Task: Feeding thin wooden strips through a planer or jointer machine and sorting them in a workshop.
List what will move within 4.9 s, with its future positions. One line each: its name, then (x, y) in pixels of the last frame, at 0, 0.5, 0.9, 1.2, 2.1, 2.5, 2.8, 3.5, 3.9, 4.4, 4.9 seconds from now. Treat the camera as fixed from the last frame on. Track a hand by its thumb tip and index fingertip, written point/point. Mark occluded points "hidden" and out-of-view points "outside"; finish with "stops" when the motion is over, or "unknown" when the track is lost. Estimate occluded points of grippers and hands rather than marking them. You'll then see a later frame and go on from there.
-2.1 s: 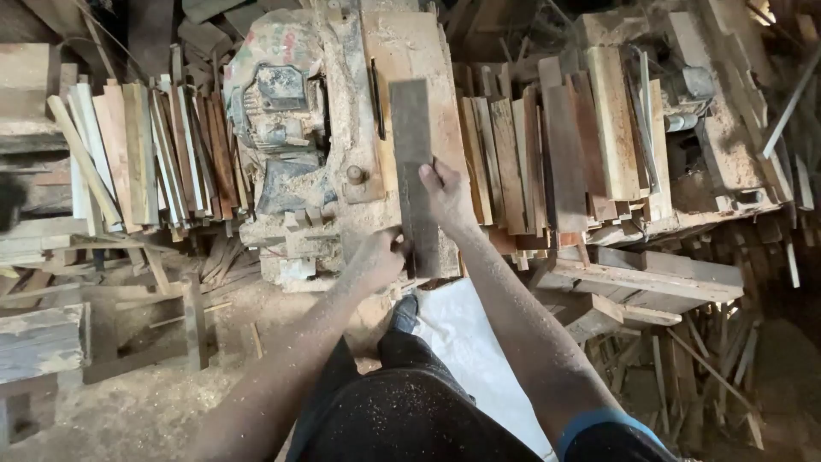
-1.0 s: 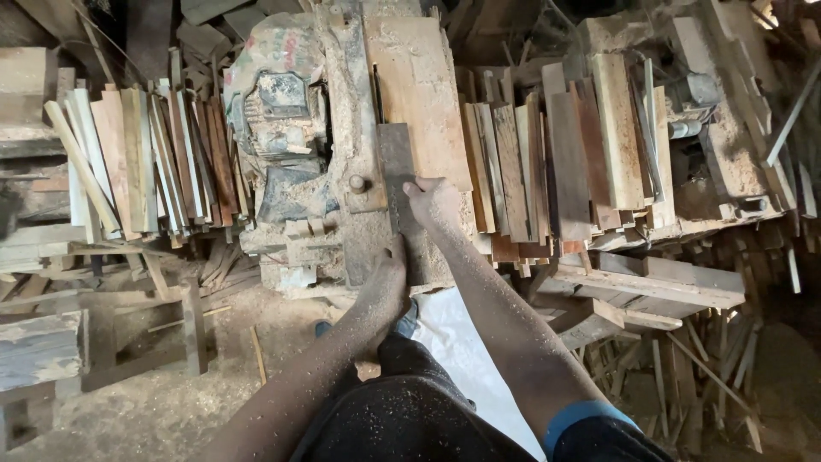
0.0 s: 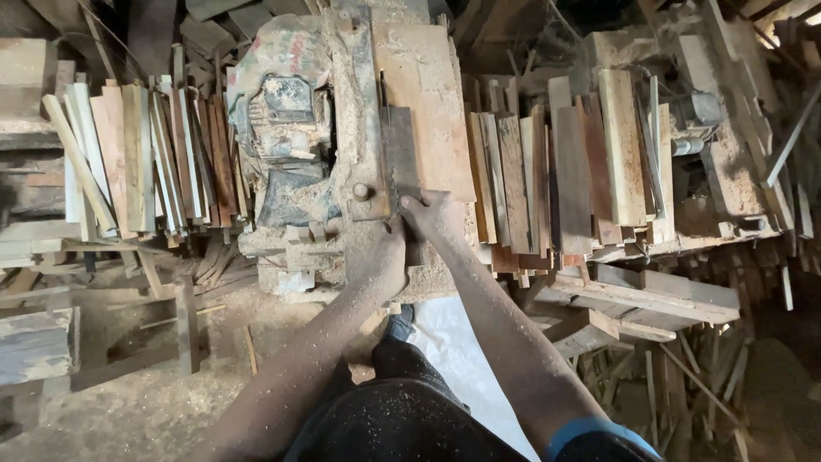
dark wooden plank: (404, 184) (401, 169) (399, 159) (396, 153) (438, 218) (438, 204) (445, 214) (426, 219) (410, 220) (401, 214) (401, 205)
thin wooden strip: hidden hidden hidden hidden (477, 224) (500, 218) (476, 219) (463, 201) (447, 172) stops
left hand: (395, 266)/(397, 222) (390, 254)/(390, 202) (391, 243)/(392, 195) (390, 234)/(392, 189) (441, 265)/(430, 252) (425, 239)/(419, 228) (475, 257)/(452, 244) (424, 256)/(407, 238) (420, 272)/(406, 258) (434, 306)/(395, 242) (403, 295)/(400, 240)
right hand: (398, 199)/(407, 195) (393, 187)/(400, 184) (393, 177)/(398, 173) (392, 171)/(398, 170) (462, 225)/(466, 220) (485, 214)/(474, 221) (454, 219)/(450, 223) (439, 200)/(453, 191) (411, 218)/(414, 215) (403, 209)/(405, 205) (404, 197)/(406, 194)

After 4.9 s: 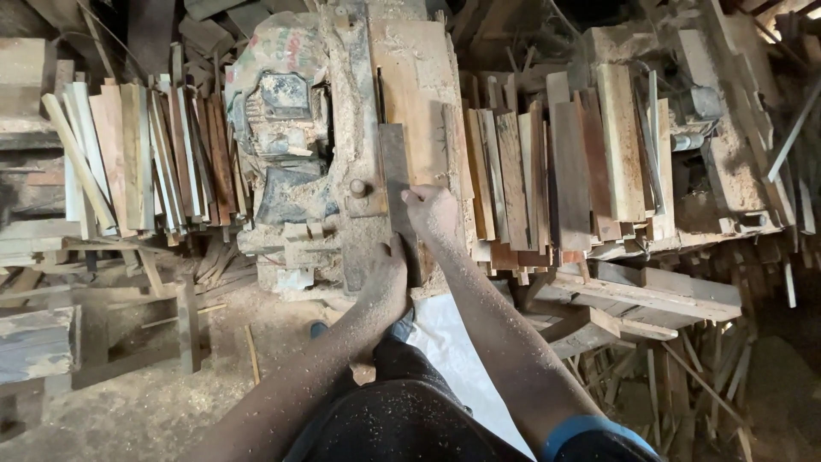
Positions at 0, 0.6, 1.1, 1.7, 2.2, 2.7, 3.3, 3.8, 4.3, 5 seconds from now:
dark wooden plank: (399, 201) (396, 177) (395, 160) (391, 145) (391, 135) (399, 213) (415, 170) (395, 216) (396, 214) (394, 188)
left hand: (400, 291)/(397, 235) (394, 260)/(391, 217) (392, 239)/(391, 196) (388, 218)/(387, 175) (396, 210)/(389, 172) (401, 262)/(394, 267) (405, 240)/(399, 247) (391, 278)/(393, 254) (389, 299)/(391, 254) (394, 282)/(386, 227)
right hand: (402, 194)/(405, 190) (398, 176)/(400, 173) (404, 185)/(402, 182) (397, 171)/(398, 169) (399, 162)/(397, 161) (412, 241)/(408, 242) (416, 158)/(427, 178) (395, 199)/(438, 183) (390, 188)/(392, 190) (393, 169)/(395, 170)

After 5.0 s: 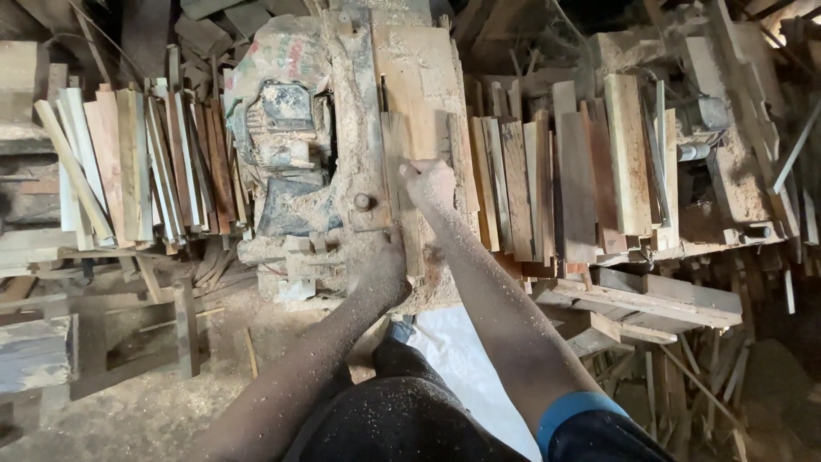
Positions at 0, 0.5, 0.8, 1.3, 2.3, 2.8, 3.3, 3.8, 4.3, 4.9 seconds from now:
dark wooden plank: (400, 190) (401, 173) (397, 160) (398, 161) (439, 208) (406, 239) (395, 229) (393, 211) (390, 180) (387, 157)
thin wooden strip: hidden hidden hidden hidden (450, 196) (443, 179) stops
left hand: (401, 287)/(393, 231) (394, 257)/(393, 213) (393, 241)/(395, 200) (399, 245)/(394, 201) (442, 239)/(437, 230) (418, 296)/(407, 286) (411, 331)/(390, 271) (395, 318)/(393, 258) (390, 278)/(390, 222) (383, 235)/(387, 194)
right hand: (398, 170)/(400, 170) (394, 196)/(396, 195) (393, 183)/(396, 180) (387, 188)/(390, 186) (460, 203)/(464, 199) (394, 249)/(403, 238) (383, 218)/(386, 212) (375, 210)/(382, 202) (369, 176)/(382, 168) (395, 189)/(393, 186)

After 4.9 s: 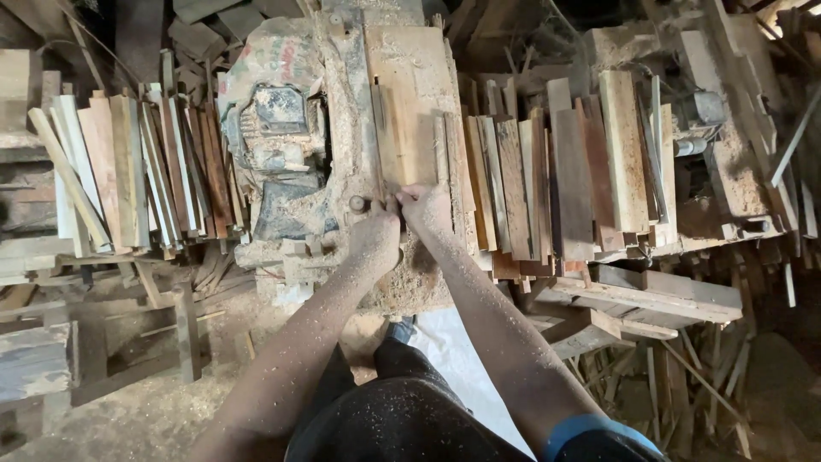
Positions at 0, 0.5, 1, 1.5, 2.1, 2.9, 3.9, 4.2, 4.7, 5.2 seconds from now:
dark wooden plank: (387, 162) (390, 140) (397, 196) (399, 231) (397, 228) (394, 199) (388, 162) (394, 182) (436, 209) (427, 197)
left hand: (385, 241)/(388, 200) (392, 217)/(393, 186) (416, 252)/(399, 253) (410, 235)/(400, 219) (415, 303)/(394, 270) (405, 304)/(398, 245) (394, 234)/(395, 199) (401, 270)/(395, 231) (440, 290)/(430, 280) (441, 263)/(419, 243)
right hand: (396, 194)/(394, 190) (392, 176)/(391, 173) (404, 245)/(400, 246) (420, 217)/(429, 233) (374, 235)/(387, 234) (378, 199)/(389, 199) (387, 190)/(384, 193) (402, 217)/(400, 220) (442, 245)/(441, 242) (440, 248)/(447, 254)

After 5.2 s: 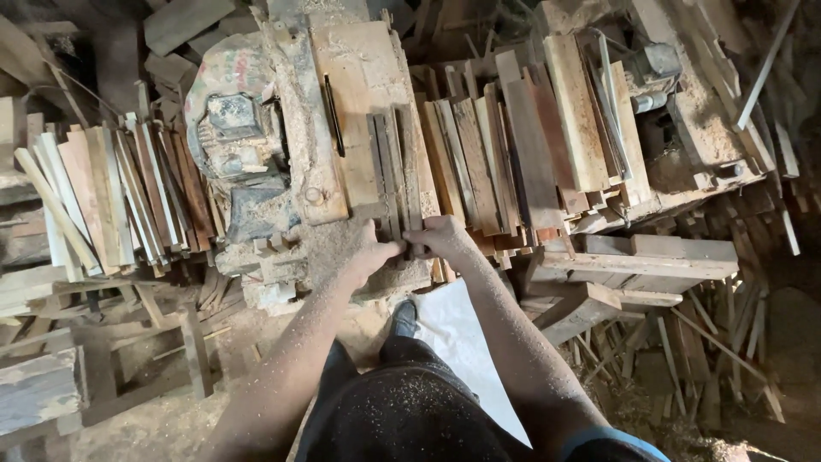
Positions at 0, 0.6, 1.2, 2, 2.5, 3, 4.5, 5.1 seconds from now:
dark wooden plank: (384, 186) (256, 171) (66, 212) hidden hidden hidden hidden hidden
thin wooden strip: (412, 177) (288, 154) (90, 199) hidden hidden hidden hidden hidden
thin wooden strip: (399, 180) (273, 161) (78, 205) hidden hidden hidden hidden hidden
light brown wooden slat: (498, 157) (498, 157) (498, 157) (498, 157) (498, 157) (486, 147) (487, 153) (445, 148)
left hand: (403, 248)/(384, 232) (301, 255)/(283, 230) (124, 270)/(107, 258) (120, 236)/(126, 226) (335, 205)/(326, 179) (467, 211)/(466, 187) (475, 202)/(476, 200) (459, 208)/(430, 182)
right hand: (404, 235)/(413, 240) (290, 245)/(304, 246) (110, 263)/(125, 261) (123, 233)/(141, 221) (317, 193)/(326, 175) (482, 189)/(490, 185) (488, 197)/(490, 194) (438, 174)/(443, 174)

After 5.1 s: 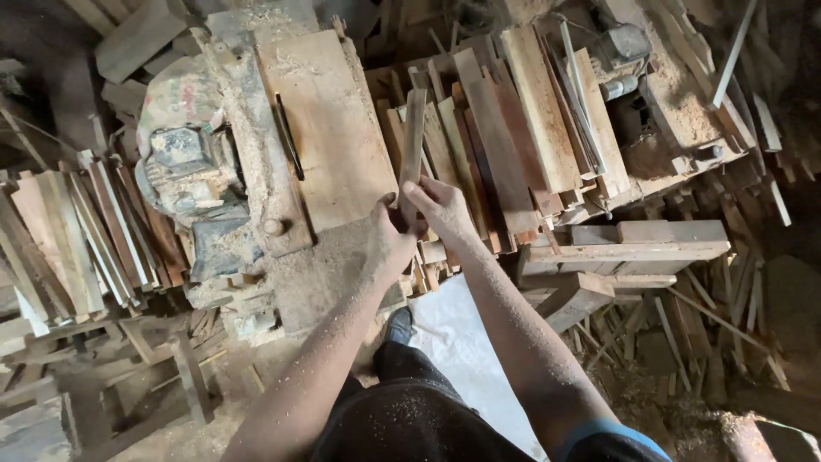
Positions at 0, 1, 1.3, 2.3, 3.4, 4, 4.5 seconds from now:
light brown wooden slat: (410, 160) (326, 236) (321, 232) (311, 202) (313, 161) (329, 258) (326, 221)
left hand: (429, 223)/(397, 198) (361, 285)/(344, 282) (363, 300)/(333, 272) (345, 290)/(335, 249) (320, 229)/(326, 221) (340, 314)/(339, 318) (325, 296)/(323, 267)
right hand: (405, 189)/(413, 185) (317, 251)/(322, 241) (315, 242)/(318, 232) (302, 209)/(304, 201) (333, 181)/(334, 182) (354, 283)/(342, 264) (326, 205)/(336, 217)

